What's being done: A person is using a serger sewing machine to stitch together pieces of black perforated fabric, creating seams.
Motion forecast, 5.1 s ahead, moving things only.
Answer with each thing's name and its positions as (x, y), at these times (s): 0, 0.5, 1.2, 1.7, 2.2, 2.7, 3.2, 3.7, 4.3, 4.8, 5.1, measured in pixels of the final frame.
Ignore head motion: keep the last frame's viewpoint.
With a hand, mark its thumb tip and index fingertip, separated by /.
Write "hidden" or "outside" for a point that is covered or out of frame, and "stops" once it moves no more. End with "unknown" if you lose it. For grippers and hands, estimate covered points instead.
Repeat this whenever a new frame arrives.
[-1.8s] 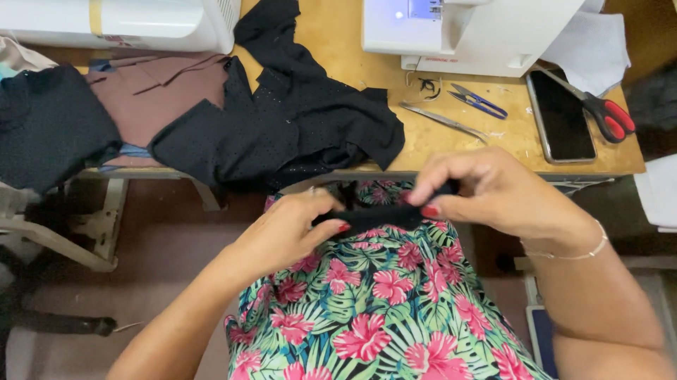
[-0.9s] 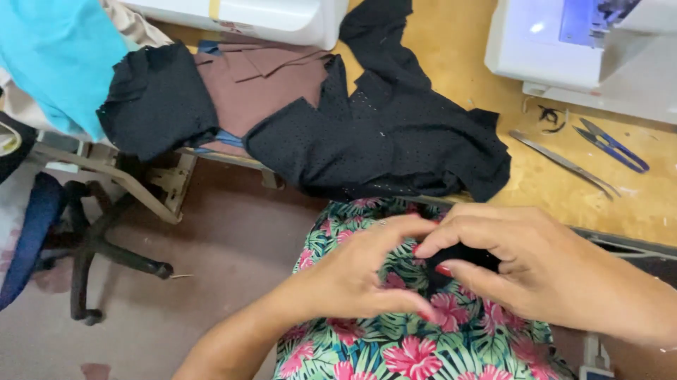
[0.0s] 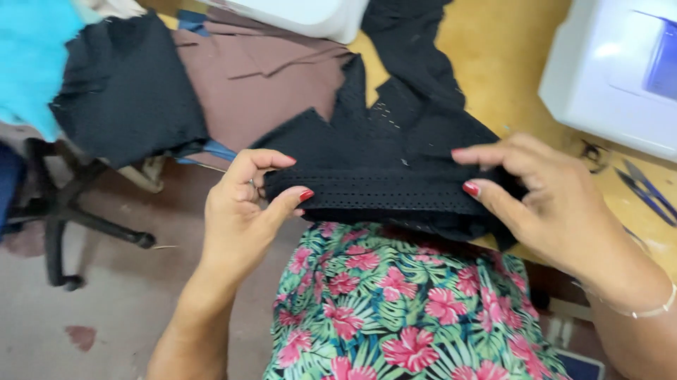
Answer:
black perforated fabric strip: (381, 191) (368, 221) (373, 220) (381, 211) (382, 204) (379, 202) (378, 203) (376, 202) (387, 205) (382, 197) (384, 192)
left hand: (306, 188)/(290, 166) (318, 168)/(292, 148) (319, 170)/(330, 168) (370, 249)/(342, 178) (372, 272)/(350, 178) (376, 269)/(353, 180) (377, 268)/(355, 179) (377, 259)/(356, 181) (414, 299)/(374, 190) (436, 287)/(398, 198) (444, 287)/(414, 196)
right hand: (470, 186)/(460, 158) (440, 300)/(407, 267) (413, 278)/(401, 260) (406, 247)/(381, 230) (403, 227)/(386, 209) (405, 224)/(384, 205) (406, 234)/(386, 210) (394, 216)/(380, 194) (425, 207)/(416, 181) (420, 198)/(414, 159) (433, 194)/(431, 157)

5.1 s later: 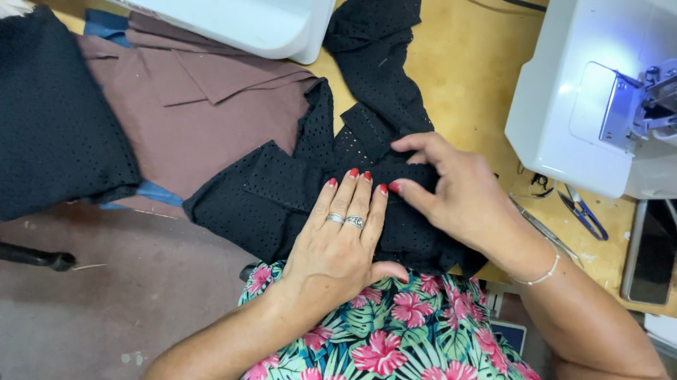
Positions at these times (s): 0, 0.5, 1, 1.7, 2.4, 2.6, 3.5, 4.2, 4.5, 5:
black perforated fabric strip: (349, 185) (353, 182) (350, 174) (434, 160) (512, 160) (508, 154) (505, 145) (502, 146) (500, 144) (506, 147)
left hand: (412, 277)/(380, 188) (413, 276)/(385, 189) (406, 200)/(401, 166) (444, 154)/(437, 156) (509, 142)/(501, 129) (502, 137)/(521, 112) (499, 278)/(536, 163) (501, 288)/(526, 158) (496, 288)/(522, 161) (501, 289)/(526, 169)
right hand: (399, 185)/(396, 147) (416, 164)/(414, 132) (413, 167)/(421, 132) (464, 158)/(483, 130) (553, 160)/(585, 136) (541, 156)/(569, 140) (568, 177)/(574, 159) (538, 189)/(548, 170) (546, 183)/(545, 179) (556, 194)/(554, 190)

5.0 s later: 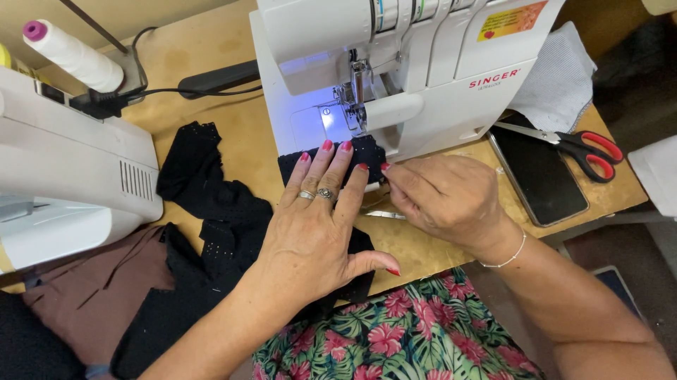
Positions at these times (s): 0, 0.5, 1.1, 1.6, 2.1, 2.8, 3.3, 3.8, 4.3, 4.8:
black perforated fabric strip: (326, 166) (327, 162) (329, 163) (328, 161) (326, 159) (328, 147) (324, 134) (318, 127) (308, 123) (294, 112)
small black rectangular fabric offcut: hidden hidden hidden hidden hidden hidden hidden (390, 163) (407, 198) (464, 189)
left hand: (404, 272)/(361, 167) (402, 273)/(361, 170) (401, 277)/(366, 171) (400, 279)/(367, 167) (395, 275)/(367, 162) (392, 267)/(363, 153) (384, 247)/(349, 138) (365, 218)/(333, 120) (363, 196)/(326, 109) (342, 166)/(301, 86)
right hand: (391, 173)/(391, 170) (370, 202)/(374, 165) (371, 198)/(379, 163) (374, 195)/(380, 160) (383, 202)/(385, 155) (396, 160)/(387, 147) (399, 148)/(403, 162) (407, 168)/(403, 170) (423, 196)/(420, 194) (495, 195)/(487, 186)

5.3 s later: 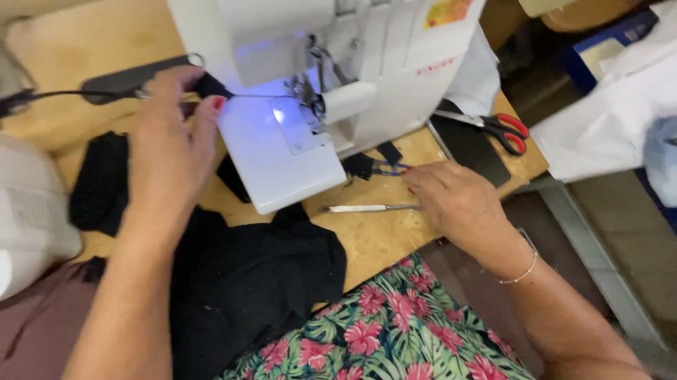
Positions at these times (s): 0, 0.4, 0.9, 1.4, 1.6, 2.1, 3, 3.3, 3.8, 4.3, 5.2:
black perforated fabric strip: (215, 121) (232, 141) (246, 136) (251, 140) (250, 140) (231, 137) (287, 184) (310, 203) (349, 215) (365, 221) (314, 234)
blue thread snips: (394, 169) (408, 165) (348, 139) (312, 109) (320, 116) (310, 115) (378, 154) (387, 144) (395, 176) (403, 177) (414, 138)
left hand: (214, 101)/(200, 70) (236, 103)/(228, 94) (253, 92)/(252, 88) (256, 94)/(251, 94) (256, 92)/(249, 91) (229, 93)/(220, 86) (304, 176)/(309, 112) (324, 192)/(322, 166) (360, 216)/(381, 135) (382, 222)/(399, 135) (334, 223)/(362, 145)
right hand: (416, 183)/(407, 177) (425, 169)/(411, 154) (351, 150)/(352, 114) (316, 122)/(326, 104) (320, 125)/(334, 115) (314, 121)/(320, 111) (339, 169)/(349, 128) (357, 142)/(365, 144) (383, 188)/(390, 159) (386, 191)/(394, 164) (408, 147)/(415, 124)

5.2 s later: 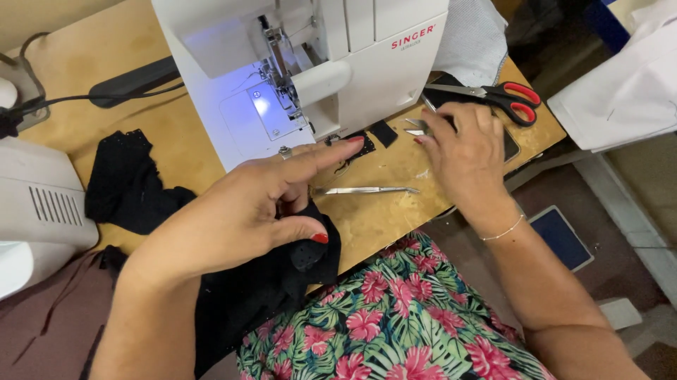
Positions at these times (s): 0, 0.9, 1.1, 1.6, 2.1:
black perforated fabric strip: (310, 245) (327, 247) hidden hidden hidden
blue thread snips: (425, 129) (446, 121) stops
bunch of black fabric and thread scraps: (358, 149) (366, 195) (398, 191) hidden hidden
left hand: (331, 232)/(359, 146) (339, 228)/(393, 144) (334, 232)/(436, 196) (321, 262)/(379, 205) (234, 296)/(259, 249)
right hand: (422, 136)/(427, 111) (379, 183)/(364, 169) (394, 194)/(391, 194) (451, 194)/(454, 175) (452, 236)/(454, 240)

